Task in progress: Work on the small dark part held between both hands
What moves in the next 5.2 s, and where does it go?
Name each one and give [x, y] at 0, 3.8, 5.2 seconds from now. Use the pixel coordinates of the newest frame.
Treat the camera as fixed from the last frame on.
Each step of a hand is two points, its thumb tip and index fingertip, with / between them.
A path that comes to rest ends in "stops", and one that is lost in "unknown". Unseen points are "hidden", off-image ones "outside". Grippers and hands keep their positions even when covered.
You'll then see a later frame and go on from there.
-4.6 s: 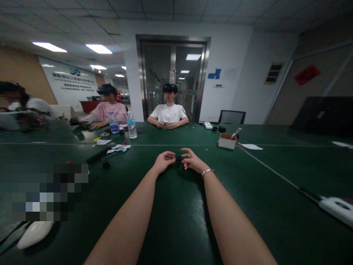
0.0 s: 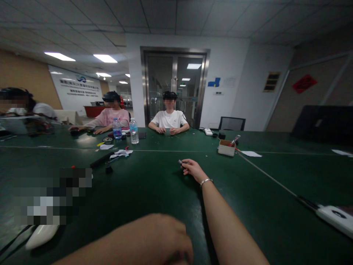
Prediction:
left hand: outside [146, 206]/[148, 204] [175, 164]/[174, 163]

